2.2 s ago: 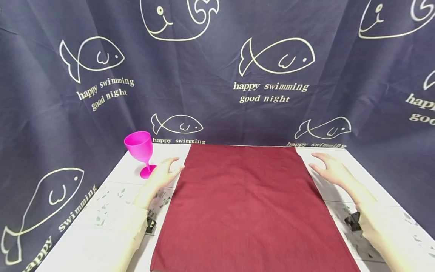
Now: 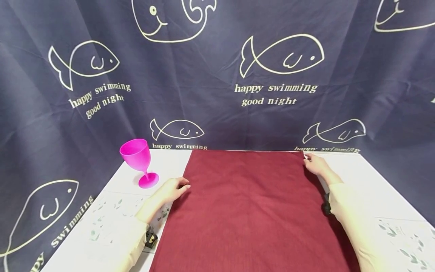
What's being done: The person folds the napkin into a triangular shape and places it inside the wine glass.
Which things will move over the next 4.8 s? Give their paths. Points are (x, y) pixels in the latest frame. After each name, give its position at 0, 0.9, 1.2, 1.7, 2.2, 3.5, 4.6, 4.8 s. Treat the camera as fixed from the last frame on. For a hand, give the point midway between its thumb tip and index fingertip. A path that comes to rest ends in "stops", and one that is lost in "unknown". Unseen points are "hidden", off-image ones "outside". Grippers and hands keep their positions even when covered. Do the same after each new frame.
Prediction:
dark red cloth napkin: (249, 202) (248, 203) (248, 203) (248, 203) (247, 204) (246, 206) (248, 211) (248, 212)
right hand: (310, 157) (305, 159) (302, 162) (302, 160) (301, 162) (303, 158) (298, 156) (292, 159)

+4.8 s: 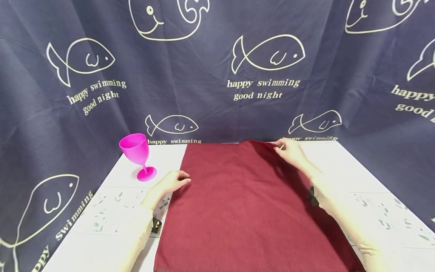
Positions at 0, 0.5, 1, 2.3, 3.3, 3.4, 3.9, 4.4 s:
dark red cloth napkin: (243, 194) (243, 195) (242, 197) (240, 201) (240, 203) stops
right hand: (280, 147) (271, 154) (260, 161) (243, 180) (239, 191) (238, 193) (238, 196) (237, 197)

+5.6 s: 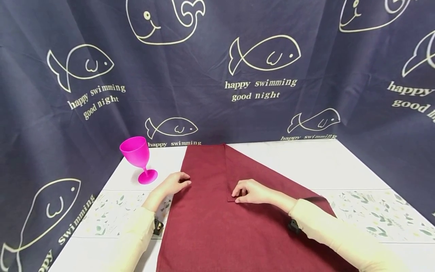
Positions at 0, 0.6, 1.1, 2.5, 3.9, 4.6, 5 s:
dark red cloth napkin: (240, 206) (240, 206) (240, 206) (240, 204) (241, 200) (241, 197) (241, 194)
right hand: (239, 201) (250, 198) (266, 201) (286, 205) (292, 197) (289, 188) (287, 182)

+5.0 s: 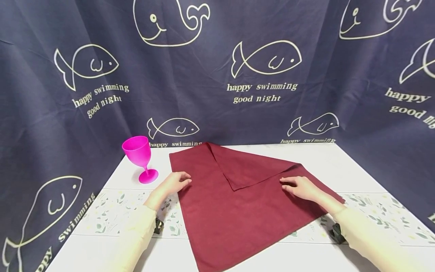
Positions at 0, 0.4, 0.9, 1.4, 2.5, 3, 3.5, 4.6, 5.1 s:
dark red cloth napkin: (241, 195) (241, 195) (241, 195) (239, 193) (238, 192) (238, 190) (237, 188) stops
right hand: (287, 184) (286, 187) (287, 193) (284, 187) (282, 191) (281, 185) (279, 182) stops

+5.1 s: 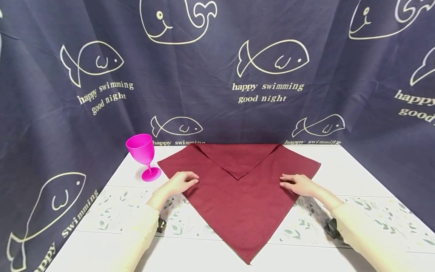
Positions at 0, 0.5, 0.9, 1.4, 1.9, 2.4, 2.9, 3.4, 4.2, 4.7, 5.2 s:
right hand: (284, 182) (287, 185) (285, 184) (283, 178) (269, 174) (255, 171) (246, 174) (242, 175) (243, 177) stops

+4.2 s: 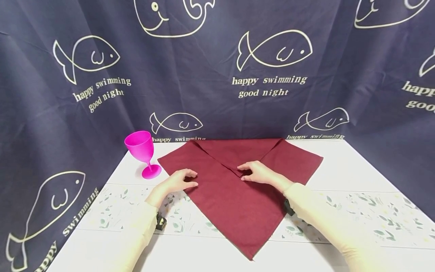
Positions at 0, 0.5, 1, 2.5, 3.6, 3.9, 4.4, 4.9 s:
right hand: (244, 174) (243, 176) (242, 176) (245, 174) (243, 183) (243, 184) (243, 188) (243, 192)

